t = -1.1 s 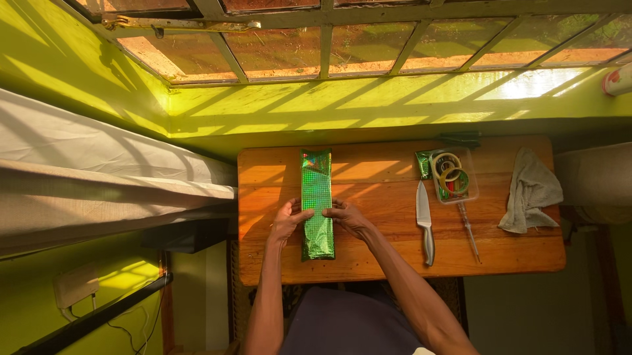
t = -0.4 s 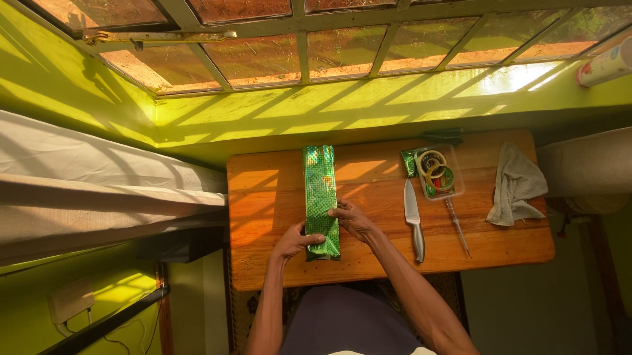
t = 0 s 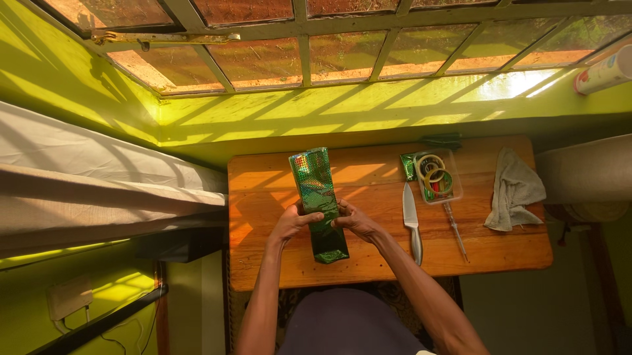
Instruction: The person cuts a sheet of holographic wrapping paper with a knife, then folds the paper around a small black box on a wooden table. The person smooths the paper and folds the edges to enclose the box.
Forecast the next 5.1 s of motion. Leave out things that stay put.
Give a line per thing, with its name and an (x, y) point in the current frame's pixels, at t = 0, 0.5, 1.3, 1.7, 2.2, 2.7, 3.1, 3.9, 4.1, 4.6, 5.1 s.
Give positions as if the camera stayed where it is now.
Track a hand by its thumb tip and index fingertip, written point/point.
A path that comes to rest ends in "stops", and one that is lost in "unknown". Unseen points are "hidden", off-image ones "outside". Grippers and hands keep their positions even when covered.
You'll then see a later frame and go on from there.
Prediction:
box wrapped in green holographic paper: (320, 205) (323, 208) (316, 186) (338, 204) (337, 205) (337, 205) (336, 205) (336, 204) (337, 204) (337, 205) (336, 211)
left hand: (322, 217)/(317, 203) (321, 211)/(322, 205) (320, 207)/(310, 196) (314, 218)/(316, 217) (327, 223)/(325, 211) (327, 205)/(330, 203) (329, 206)/(328, 192) (335, 210)/(330, 192) (334, 208)/(330, 192) (334, 210)/(326, 198) (336, 217)/(325, 203)
right hand: (332, 222)/(326, 202) (334, 222)/(330, 205) (336, 214)/(336, 192) (347, 214)/(334, 203) (347, 222)/(334, 206) (342, 208)/(341, 187) (343, 204)/(337, 192) (343, 201)/(337, 191) (343, 201)/(340, 188) (371, 206)/(371, 215) (360, 191)/(363, 192)

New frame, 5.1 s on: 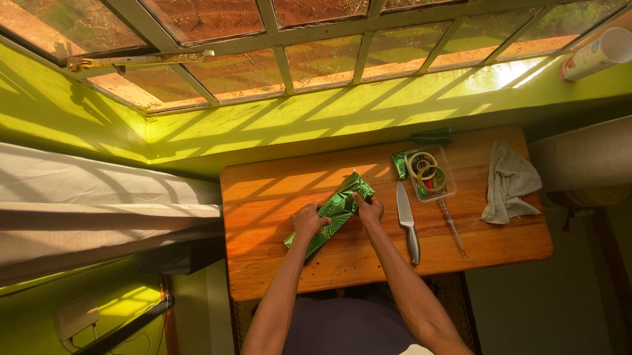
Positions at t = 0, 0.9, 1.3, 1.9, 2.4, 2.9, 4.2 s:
box wrapped in green holographic paper: (331, 215) (334, 223) (335, 226) (338, 229) (338, 240) (337, 248) (336, 234)
left hand: (331, 221)/(320, 208) (334, 226)/(318, 220) (336, 230)/(323, 226) (339, 235)/(334, 224) (338, 237)/(339, 226) (339, 240)/(339, 224) (337, 217)/(324, 204)
right hand: (354, 194)/(357, 194) (379, 176)/(379, 179) (337, 213)/(342, 206) (337, 205)/(338, 201) (342, 200)/(340, 202) (343, 217)/(343, 225) (335, 202)/(333, 205)

